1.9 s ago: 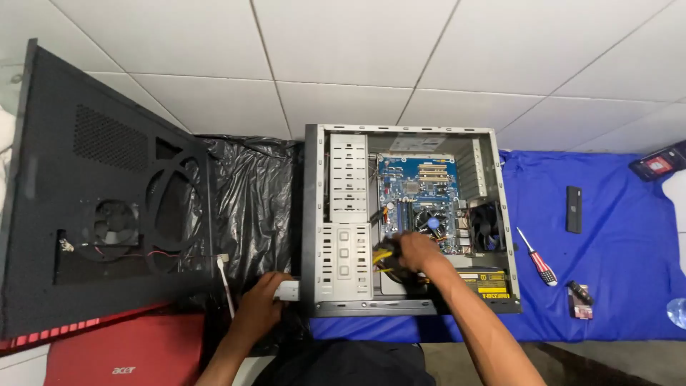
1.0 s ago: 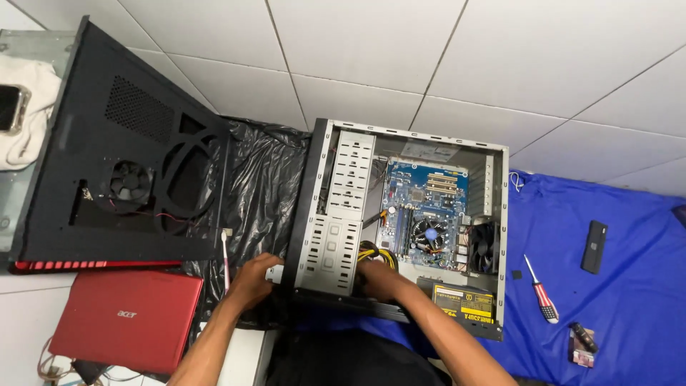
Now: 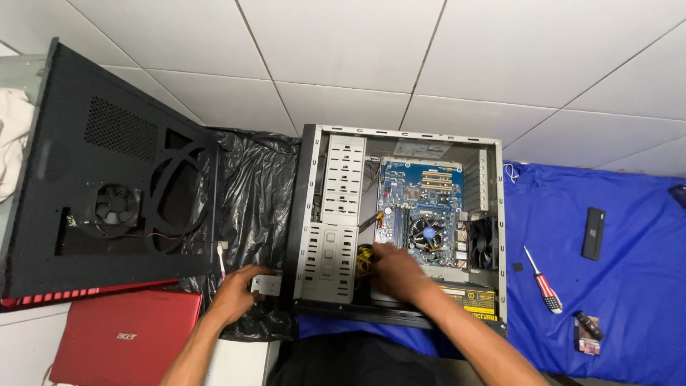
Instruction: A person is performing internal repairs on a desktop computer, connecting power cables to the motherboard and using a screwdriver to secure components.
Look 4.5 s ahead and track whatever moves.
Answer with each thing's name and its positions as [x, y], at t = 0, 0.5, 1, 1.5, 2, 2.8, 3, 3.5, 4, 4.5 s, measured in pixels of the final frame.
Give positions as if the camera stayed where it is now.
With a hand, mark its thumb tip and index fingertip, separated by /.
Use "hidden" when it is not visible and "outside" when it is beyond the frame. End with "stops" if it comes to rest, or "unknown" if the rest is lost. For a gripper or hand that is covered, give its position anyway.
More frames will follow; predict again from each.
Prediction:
silver optical drive: [267, 285] [267, 282] [269, 281] [270, 280] [274, 282] [278, 282] [278, 283] [255, 278] [200, 289] [209, 293]
yellow and black power cable bundle: [367, 261] [378, 255] [369, 262] [388, 240] stops
left hand: [260, 300]/[272, 273] [264, 297]/[276, 273] [265, 295]/[277, 272] [272, 296]/[280, 268] [265, 296]/[280, 273] [281, 298]/[290, 274] [272, 298]/[285, 266] [236, 294]/[239, 270] [140, 257]/[158, 258] [159, 301]/[169, 265]
right hand: [378, 276]/[374, 260] [356, 263]/[349, 244] [375, 261]/[365, 256] [408, 252]/[399, 225] [365, 294]/[356, 285] [363, 295]/[356, 284] [358, 294]/[358, 282] [367, 287]/[364, 271] [253, 346]/[253, 266] [245, 302]/[248, 279]

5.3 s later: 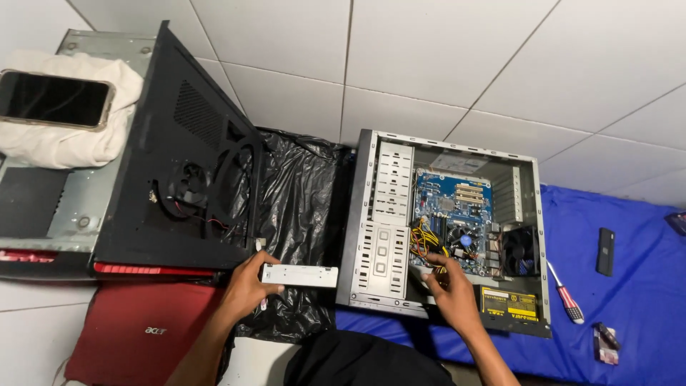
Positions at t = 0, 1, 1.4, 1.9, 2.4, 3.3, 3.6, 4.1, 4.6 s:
silver optical drive: [300, 276] [303, 275] [302, 272] [314, 274] stops
left hand: [279, 292]/[276, 267] [283, 288]/[280, 265] [283, 286]/[289, 258] [299, 284]/[308, 262] [297, 286]/[305, 264] [293, 278]/[303, 259] [298, 287]/[311, 265] [306, 287]/[315, 264] [299, 291]/[299, 266]
right hand: [426, 278]/[430, 258] [415, 278]/[415, 264] [413, 281]/[412, 269] [414, 286]/[412, 275] [412, 288]/[413, 278] [407, 286]/[408, 273] [408, 288]/[409, 275] [406, 292]/[405, 276] [394, 292]/[397, 277]

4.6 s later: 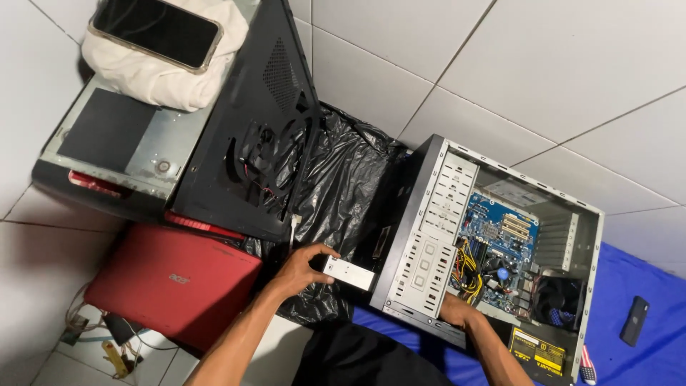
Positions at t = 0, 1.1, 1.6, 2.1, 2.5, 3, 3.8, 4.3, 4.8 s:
silver optical drive: [349, 273] [369, 281] [369, 286] hidden hidden hidden hidden hidden hidden
yellow and black power cable bundle: [466, 272] [466, 272] [466, 272] [466, 272] [466, 272] [466, 272] [453, 264] [458, 280] [467, 289]
left hand: [332, 285]/[337, 260] [367, 296]/[376, 272] [366, 298]/[377, 276] [368, 300]/[377, 271] [366, 296]/[380, 271] [373, 299]/[381, 274] [390, 300]/[379, 272] [382, 294]/[368, 270] [390, 302]/[378, 279]
right hand: [419, 308]/[422, 292] [431, 307]/[424, 299] [432, 315]/[423, 299] [449, 317]/[432, 297] [450, 320]/[438, 307] [453, 323]/[439, 311] [450, 271]/[457, 245] [449, 294]/[449, 262] [649, 320]/[648, 299]

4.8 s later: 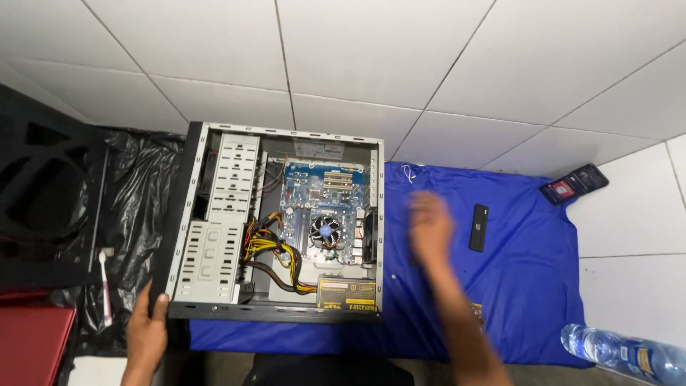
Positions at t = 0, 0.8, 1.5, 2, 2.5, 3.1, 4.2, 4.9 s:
black drive bay faceplate: [478, 227] [441, 197] [188, 247] [187, 239] [206, 257] [101, 281] [120, 229] [165, 246]
pink and white toothbrush: [105, 288] [105, 288] [105, 288] [105, 288] [105, 288] hidden [295, 252] [337, 242]
red-handled screwdriver: [431, 267] [431, 267] [401, 260] [414, 261] [329, 274] stops
left hand: [163, 300]/[153, 282] [165, 298]/[135, 269] [174, 256]/[211, 240] [171, 245]/[204, 226] [202, 286]/[212, 258] [110, 299]/[94, 294] [88, 213]/[146, 209] [111, 241]/[131, 215]
right hand: [425, 216]/[417, 197] [436, 230]/[449, 218] [396, 275]/[397, 264] [426, 282]/[438, 271] [398, 280]/[401, 270] [377, 276]/[381, 264] [182, 285]/[197, 263] [206, 262]/[213, 240]

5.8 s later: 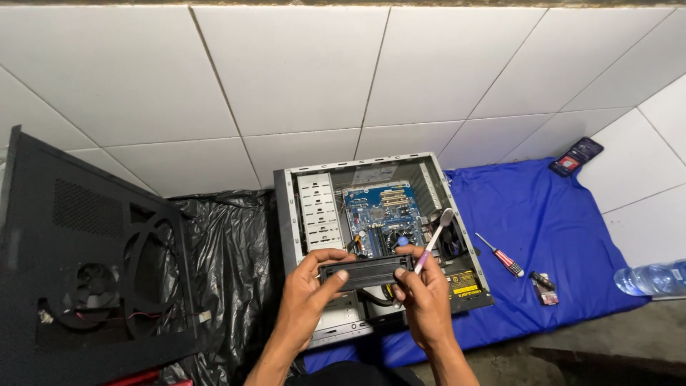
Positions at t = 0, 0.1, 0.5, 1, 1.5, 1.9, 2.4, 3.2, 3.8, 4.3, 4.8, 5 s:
black drive bay faceplate: [367, 272] [367, 271] [364, 271] [364, 271] [362, 278] [364, 280] [358, 277] [353, 275] [351, 279] [346, 278] [344, 268] [343, 270]
pink and white toothbrush: [429, 248] [429, 247] [430, 248] [435, 247] [422, 250] [422, 254] [420, 253] [417, 260] [418, 265] [411, 270] [408, 273] [413, 271]
left hand: [344, 280]/[345, 256] [351, 290]/[346, 255] [352, 295]/[343, 253] [349, 292]/[345, 253] [349, 288]/[347, 266] [355, 300]/[350, 262] [350, 290]/[341, 267] [334, 281]/[332, 262] [334, 279]/[328, 251] [325, 277]/[322, 253] [339, 273]/[337, 266] [339, 272]/[341, 256]
right hand: [398, 276]/[398, 250] [399, 275]/[399, 249] [396, 274]/[394, 256] [396, 275]/[398, 255] [391, 276]/[391, 281] [395, 269]/[394, 279] [389, 281]/[384, 269] [383, 284]/[386, 262] [382, 289]/[386, 273] [378, 289]/[375, 275] [377, 296]/[375, 288] [385, 292]/[374, 287]

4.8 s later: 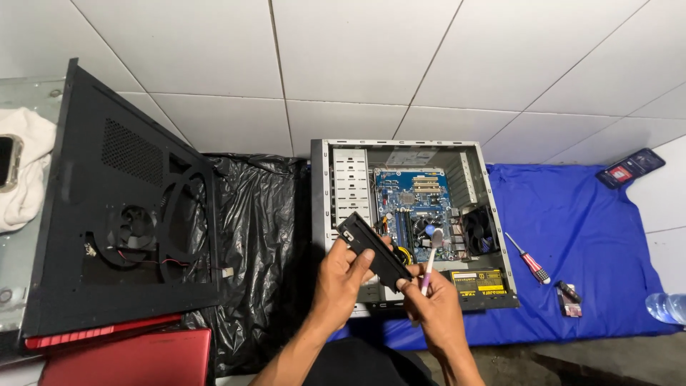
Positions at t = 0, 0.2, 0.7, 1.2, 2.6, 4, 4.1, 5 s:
black drive bay faceplate: [374, 252] [375, 254] [381, 261] [383, 269] [287, 270] hidden hidden hidden
pink and white toothbrush: [429, 268] [435, 266] [431, 269] [415, 268] [390, 261] [360, 274] stops
left hand: [373, 256]/[370, 249] [372, 255]/[374, 240] [380, 263]/[385, 254] [381, 273]/[367, 279] [287, 288]/[283, 255] [300, 286]/[307, 272] [302, 286]/[308, 273] [297, 289]/[300, 265]
right hand: [403, 285]/[401, 277] [413, 282]/[401, 276] [401, 291]/[399, 276] [397, 286]/[396, 291] [376, 280]/[376, 271] [354, 300]/[353, 285] [353, 301]/[355, 288] [353, 302]/[355, 291]

